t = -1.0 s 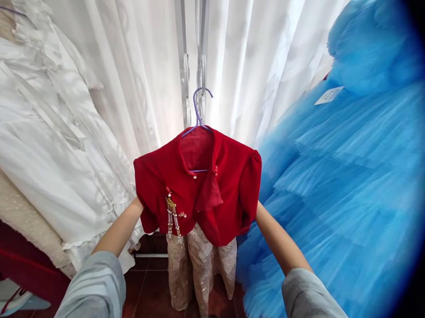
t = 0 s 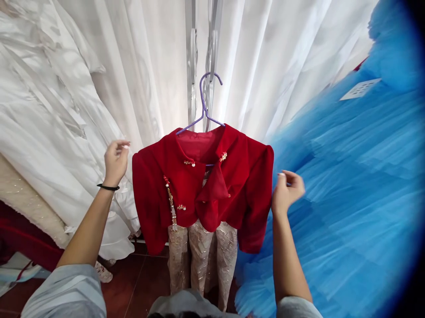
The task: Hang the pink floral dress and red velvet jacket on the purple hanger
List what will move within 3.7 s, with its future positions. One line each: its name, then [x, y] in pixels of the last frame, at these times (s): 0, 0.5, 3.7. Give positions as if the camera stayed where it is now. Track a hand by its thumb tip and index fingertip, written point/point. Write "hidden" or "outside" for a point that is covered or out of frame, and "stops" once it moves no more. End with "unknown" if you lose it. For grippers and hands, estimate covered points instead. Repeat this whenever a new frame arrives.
left hand: [136, 143]/[138, 139] [204, 142]/[199, 148] [136, 183]/[125, 166]
right hand: [286, 172]/[281, 171] [200, 159]/[210, 179] [207, 227]/[212, 228]

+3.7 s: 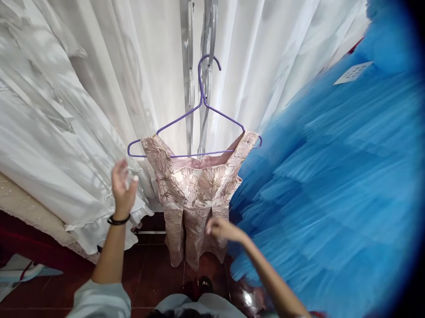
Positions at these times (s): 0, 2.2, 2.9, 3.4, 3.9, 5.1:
pink floral dress: [196, 201] hidden hidden [183, 232] [189, 222] [208, 208]

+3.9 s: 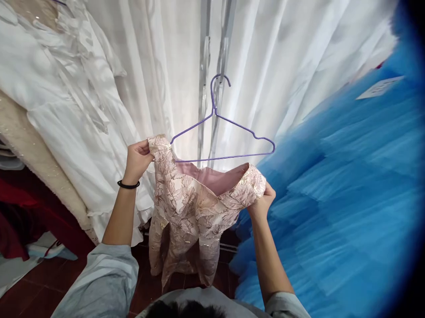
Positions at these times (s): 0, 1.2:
pink floral dress: [191, 221] [212, 211]
right hand: [246, 183]/[248, 179] [269, 145]/[269, 142]

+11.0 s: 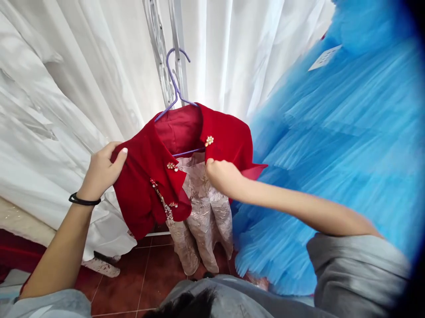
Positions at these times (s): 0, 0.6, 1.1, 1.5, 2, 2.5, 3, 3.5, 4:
red velvet jacket: [183, 163] [186, 164] [187, 159] [192, 165] [187, 163] [187, 166] [186, 164] [186, 161] [184, 164]
left hand: [127, 151]/[129, 148] [164, 162]/[169, 146] [178, 124]/[172, 130] [179, 132]/[175, 136] [177, 143]/[180, 145] [193, 155]/[181, 155] [177, 158]/[172, 164] [167, 157]/[160, 160] [161, 168]/[153, 158]
right hand: [205, 168]/[205, 171] [188, 182]/[203, 153] [211, 168]/[206, 165] [154, 177]/[158, 166] [237, 183]/[231, 190] [222, 197]/[221, 202] [220, 202]/[221, 203] [225, 191]/[223, 195] [205, 178]/[228, 157]

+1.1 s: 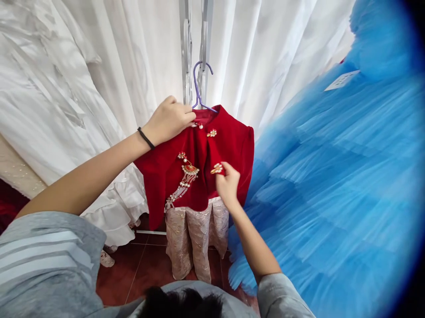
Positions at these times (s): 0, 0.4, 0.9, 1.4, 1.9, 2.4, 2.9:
left hand: [195, 126]/[188, 131] [195, 134]/[190, 137] [191, 143]/[193, 146] [204, 156]/[192, 155] [189, 157]/[184, 162] [180, 155]/[173, 157] [172, 165]/[167, 155]
right hand: [220, 171]/[215, 167] [167, 171]/[171, 162] [242, 191]/[235, 197] [226, 202]/[224, 207] [223, 207]/[224, 208] [230, 197]/[227, 200] [213, 180]/[236, 163]

